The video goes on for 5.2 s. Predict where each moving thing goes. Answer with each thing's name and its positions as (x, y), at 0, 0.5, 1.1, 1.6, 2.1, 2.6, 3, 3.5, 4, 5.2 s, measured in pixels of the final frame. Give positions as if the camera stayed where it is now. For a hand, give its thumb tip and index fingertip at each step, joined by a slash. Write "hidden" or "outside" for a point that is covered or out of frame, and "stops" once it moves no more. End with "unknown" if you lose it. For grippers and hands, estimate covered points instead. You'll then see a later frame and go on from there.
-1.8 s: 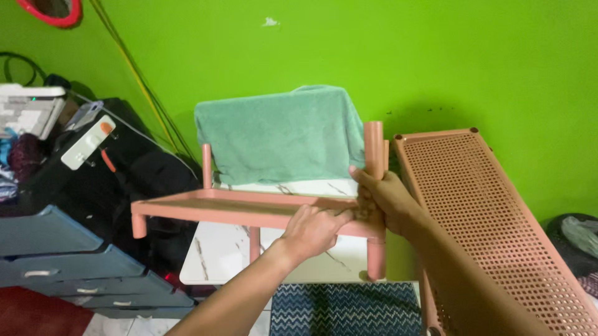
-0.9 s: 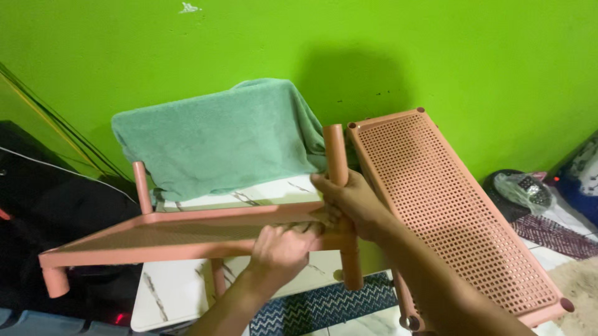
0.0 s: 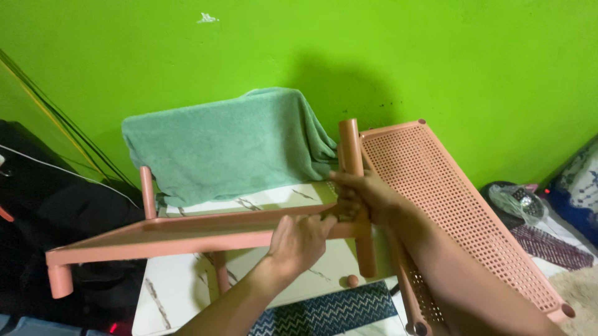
pink plastic tube: (353, 170) (351, 169) (350, 163) (351, 166) (348, 160) (349, 161) (344, 159) (346, 151) (347, 151) (357, 163)
left hand: (319, 231)/(324, 228) (318, 228)/(327, 220) (316, 223)/(334, 208) (317, 226)/(326, 219) (315, 221)/(323, 215) (313, 221)/(333, 201) (311, 224)/(311, 229) (316, 208)/(333, 193) (324, 210)/(325, 208) (288, 226)/(287, 217)
right hand: (330, 174)/(337, 169) (328, 172)/(341, 155) (334, 176)/(355, 166) (331, 171)/(334, 161) (329, 168)/(343, 168) (329, 173)/(337, 170) (323, 162)/(334, 163) (329, 159)/(335, 163) (328, 152)/(344, 161) (336, 158)/(347, 168)

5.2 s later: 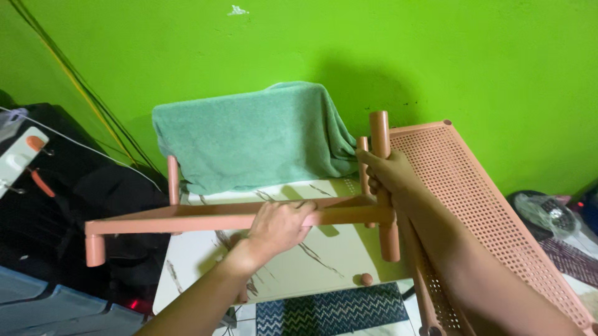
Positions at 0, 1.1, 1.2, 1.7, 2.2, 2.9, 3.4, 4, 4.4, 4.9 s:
pink perforated shelf tray with legs: (238, 215) (236, 219) (238, 219) (237, 214) (249, 213) (263, 208) (273, 204) (269, 205) (258, 216) (257, 212)
pink plastic tube: (381, 159) (372, 153) (372, 154) (380, 151) (425, 116) (354, 269) (339, 271) (315, 275) stops
left hand: (308, 218)/(308, 209) (351, 212)/(373, 202) (353, 216)/(367, 211) (344, 217)/(353, 201) (348, 216)/(362, 204) (346, 209)/(355, 193) (354, 203)/(364, 190) (357, 208)/(366, 198) (358, 198)/(366, 188) (355, 201)/(364, 191)
right hand: (360, 153)/(371, 164) (353, 144)/(361, 154) (352, 149)/(356, 160) (360, 141)/(366, 155) (419, 101)/(413, 105) (350, 277)/(356, 263) (306, 257)/(306, 243) (313, 253)/(316, 237) (363, 266)/(377, 274) (383, 138)/(401, 125)

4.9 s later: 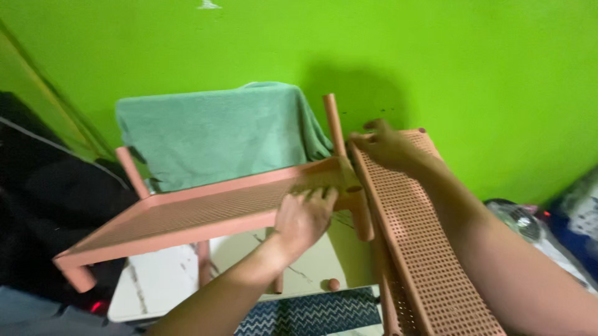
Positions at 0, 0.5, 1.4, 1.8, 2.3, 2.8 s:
pink perforated shelf tray with legs: (220, 207) (240, 202) (261, 214) (238, 224) (230, 222) (237, 231)
left hand: (320, 199)/(330, 190) (313, 214)/(327, 197) (350, 266)/(339, 244) (325, 261)/(329, 243) (318, 274)/(328, 247) (306, 185)/(305, 175)
right hand: (351, 137)/(370, 126) (327, 145)/(332, 136) (334, 145)/(341, 141) (329, 167)/(340, 169) (334, 190)/(343, 195) (334, 188)/(342, 188)

